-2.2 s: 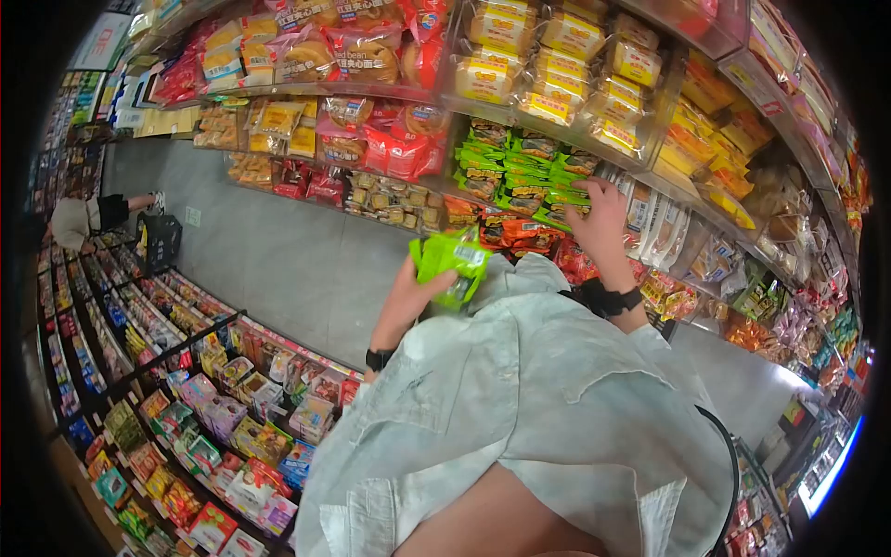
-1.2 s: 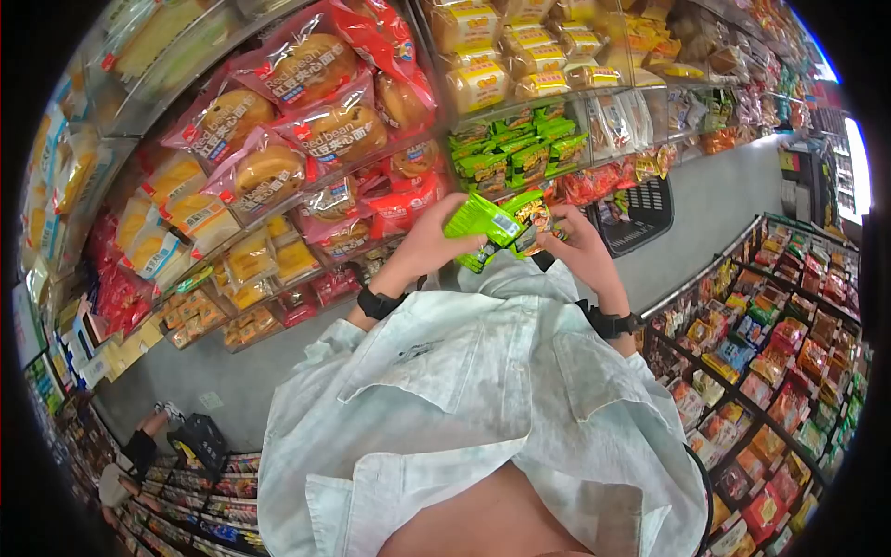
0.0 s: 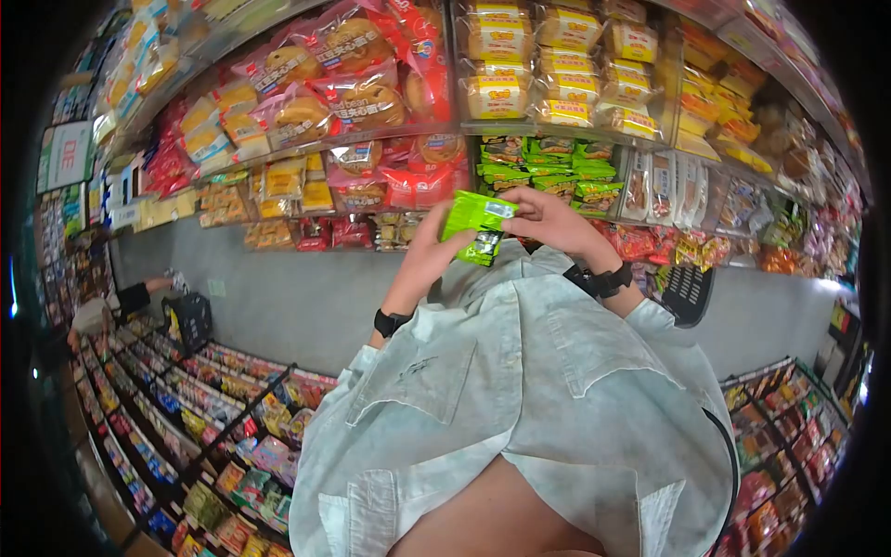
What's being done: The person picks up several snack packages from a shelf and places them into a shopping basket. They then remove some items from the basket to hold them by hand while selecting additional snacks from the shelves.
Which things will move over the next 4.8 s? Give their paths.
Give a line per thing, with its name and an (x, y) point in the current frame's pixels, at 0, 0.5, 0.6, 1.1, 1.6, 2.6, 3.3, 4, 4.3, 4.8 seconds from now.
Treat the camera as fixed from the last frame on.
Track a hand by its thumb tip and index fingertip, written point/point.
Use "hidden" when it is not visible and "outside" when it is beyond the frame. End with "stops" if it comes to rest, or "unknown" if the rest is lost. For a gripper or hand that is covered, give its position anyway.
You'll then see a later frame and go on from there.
green snack packet with orange print: (476, 227) (498, 242) (497, 240) (529, 190) (572, 186) (552, 192) stops
left hand: (470, 232)/(465, 205) (477, 253)/(482, 214) (479, 252)/(478, 203) (513, 210)/(510, 186) (553, 203)/(544, 175) (402, 324)/(398, 326) (457, 300)/(457, 300) (521, 352)/(518, 350) (556, 377)/(553, 374) (613, 369)/(610, 368)
right hand: (506, 225)/(497, 210) (512, 270)/(511, 262) (508, 279)/(511, 265) (554, 226)/(553, 209) (612, 202)/(612, 182) (542, 409)/(544, 407) (517, 434)/(520, 431) (543, 463)/(539, 462) (553, 464)/(551, 463) (600, 473)/(599, 471)

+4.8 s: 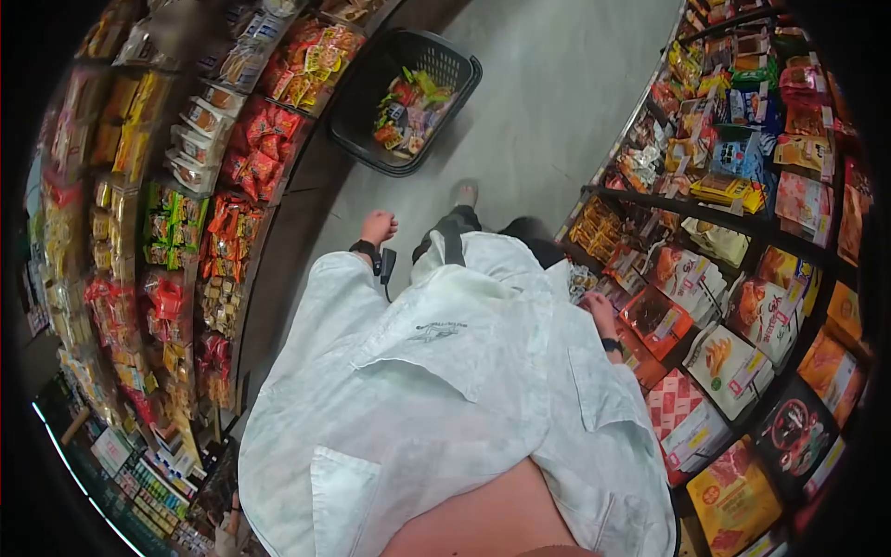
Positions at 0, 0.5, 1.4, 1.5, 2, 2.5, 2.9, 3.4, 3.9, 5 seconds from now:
green snack packet with orange print: hidden hidden hidden hidden hidden (435, 91) (435, 91) (435, 91) (428, 96) (401, 42)
yellow-lime snack packet: hidden hidden hidden hidden hidden hidden hidden hidden (416, 95) (419, 28)
left hand: (393, 214)/(394, 217) (440, 187)/(440, 191) (466, 83)/(470, 88) (463, 55)/(467, 60) (469, 174)/(472, 175) (539, 106)/(541, 125) (519, 93)/(511, 119) (507, 106)/(501, 124) (501, 110)/(496, 127) (485, 117)/(481, 134)
right hand: (586, 293)/(583, 292) (621, 213)/(619, 215) (655, 110)/(653, 114) (651, 92)/(650, 96) outside (449, 9)/(451, 10) (424, 70)/(423, 72) (423, 80)/(418, 86) (422, 85)/(407, 96) (423, 30)/(392, 29)

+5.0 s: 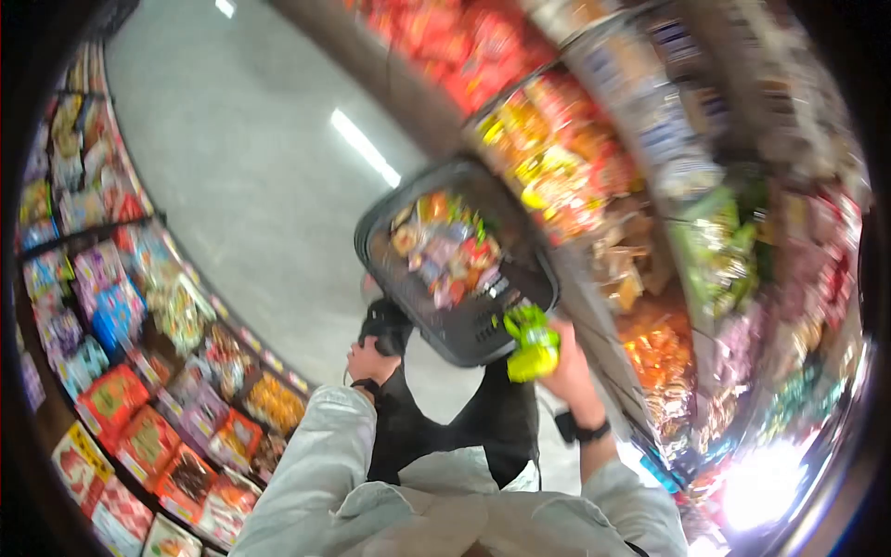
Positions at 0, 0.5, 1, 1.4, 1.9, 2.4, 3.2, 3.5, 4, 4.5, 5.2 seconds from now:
green snack packet with orange print: (523, 322) (551, 539) outside outside (94, 427) (31, 283) hidden hidden outside outside outside
green snack packet with orange print: (537, 338) (526, 550) outside outside (183, 515) (53, 340) hidden hidden hidden outside hidden
yellow-lime snack packet: (530, 362) outside outside outside outside hidden hidden hidden hidden hidden hidden
left hand: (392, 355)/(374, 340) (272, 321)/(276, 320) (306, 520)/(304, 498) outside/(337, 549) (87, 447)/(75, 404) unknown
right hand: (525, 362)/(549, 325) outside/(577, 553) outside outside (186, 547)/(167, 535) unknown

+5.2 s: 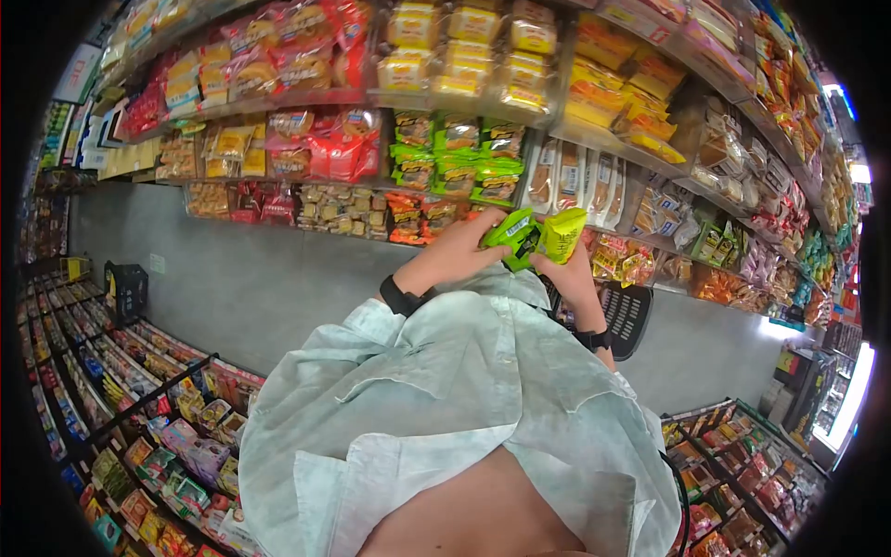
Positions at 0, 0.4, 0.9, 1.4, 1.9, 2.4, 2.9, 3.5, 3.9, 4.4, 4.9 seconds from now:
green snack packet with orange print: (514, 237) (413, 269) (407, 268) (411, 216) (409, 167) stops
yellow-lime snack packet: (561, 235) (465, 286) (434, 294) (457, 241) (532, 203) (520, 223) (466, 309) (449, 418) (496, 497) (531, 500) (612, 492)
left hand: (506, 252)/(507, 223) (386, 279)/(391, 261) (384, 285)/(388, 270) (390, 231)/(401, 222) (401, 184)/(403, 176) (421, 197)/(415, 175) (457, 317)/(465, 296) (457, 406)/(466, 388) (506, 502)/(504, 486) (542, 508)/(545, 496) (619, 499)/(623, 485)
right hand: (531, 257)/(541, 226) (436, 306)/(452, 280) (407, 320)/(423, 294) (437, 274)/(448, 240) (508, 224)/(515, 209) (502, 253)/(515, 224) (434, 333)/(456, 308) (433, 435)/(449, 423) (478, 507)/(490, 495) (516, 505)/(526, 496) (601, 496)/(605, 491)

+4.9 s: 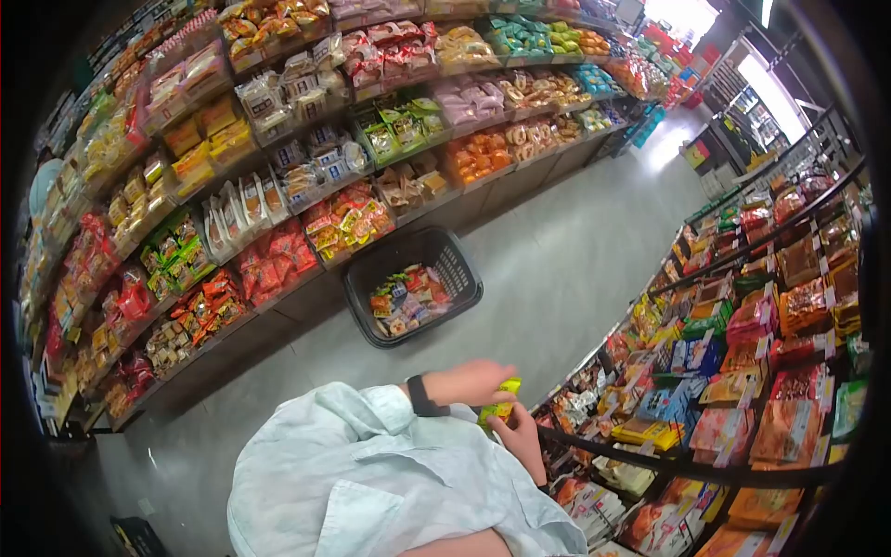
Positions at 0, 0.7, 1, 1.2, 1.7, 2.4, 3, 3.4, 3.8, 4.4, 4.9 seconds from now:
yellow-lime snack packet: (500, 402) (484, 390) (480, 434) (480, 425) (453, 438) (326, 513) (242, 512) (179, 463) (150, 419) (159, 448) (192, 466)
left hand: (513, 400)/(506, 382) (485, 400)/(461, 384) (496, 439)/(467, 430) (499, 430)/(471, 422) (465, 450)/(445, 434) (349, 527)/(330, 513) (254, 517)/(247, 513) (186, 470)/(180, 466) (154, 435)/(152, 419) (156, 454)/(157, 436) (177, 461)/(181, 448)
right hand: (490, 419)/(497, 409) (497, 400)/(479, 380) (493, 433)/(465, 427) (490, 424)/(466, 419) (466, 441)/(443, 426) (328, 508)/(309, 505) (236, 500)/(230, 505) (176, 449)/(177, 443) (152, 410)/(150, 399) (167, 458)/(170, 455) (207, 489)/(215, 487)

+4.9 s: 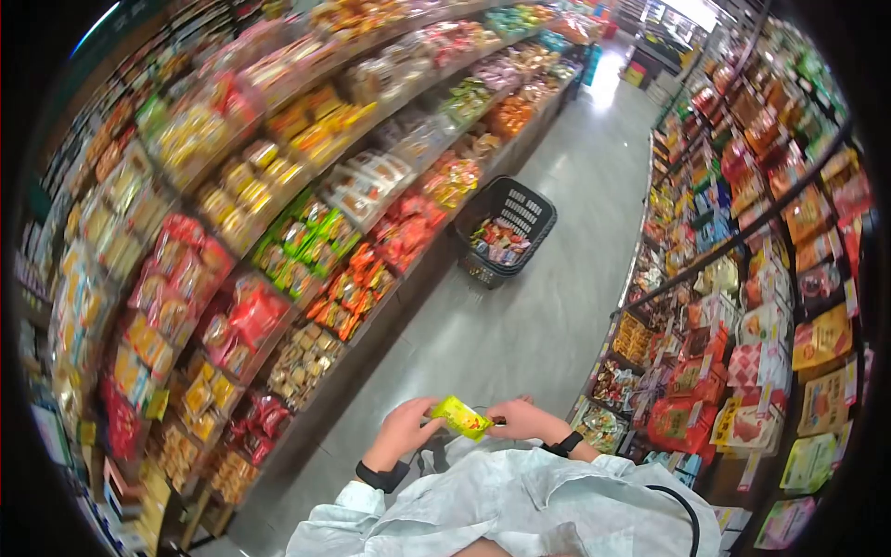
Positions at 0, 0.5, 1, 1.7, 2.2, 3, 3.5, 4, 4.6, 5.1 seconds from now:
yellow-lime snack packet: (461, 418) (621, 370) (644, 301) (652, 185) (659, 144) (609, 91) (588, 64) (564, 42) (537, 11) (535, 11)
left hand: (444, 421)/(439, 404) (632, 358)/(627, 352) (639, 283)/(635, 281) (648, 171)/(643, 171) (660, 131)/(657, 130) (604, 84)/(600, 85) (593, 64)/(589, 64) (564, 44)/(561, 44) (544, 13)/(537, 10) (545, 17)/(536, 11)
right hand: (489, 433)/(493, 427) (613, 383)/(609, 379) (650, 322)/(649, 326) (660, 198)/(657, 201) (659, 157)/(656, 156) (618, 98)/(616, 99) (589, 65)/(585, 64) (574, 45)/(566, 40) (545, 20)/(537, 12) (545, 19)/(538, 11)

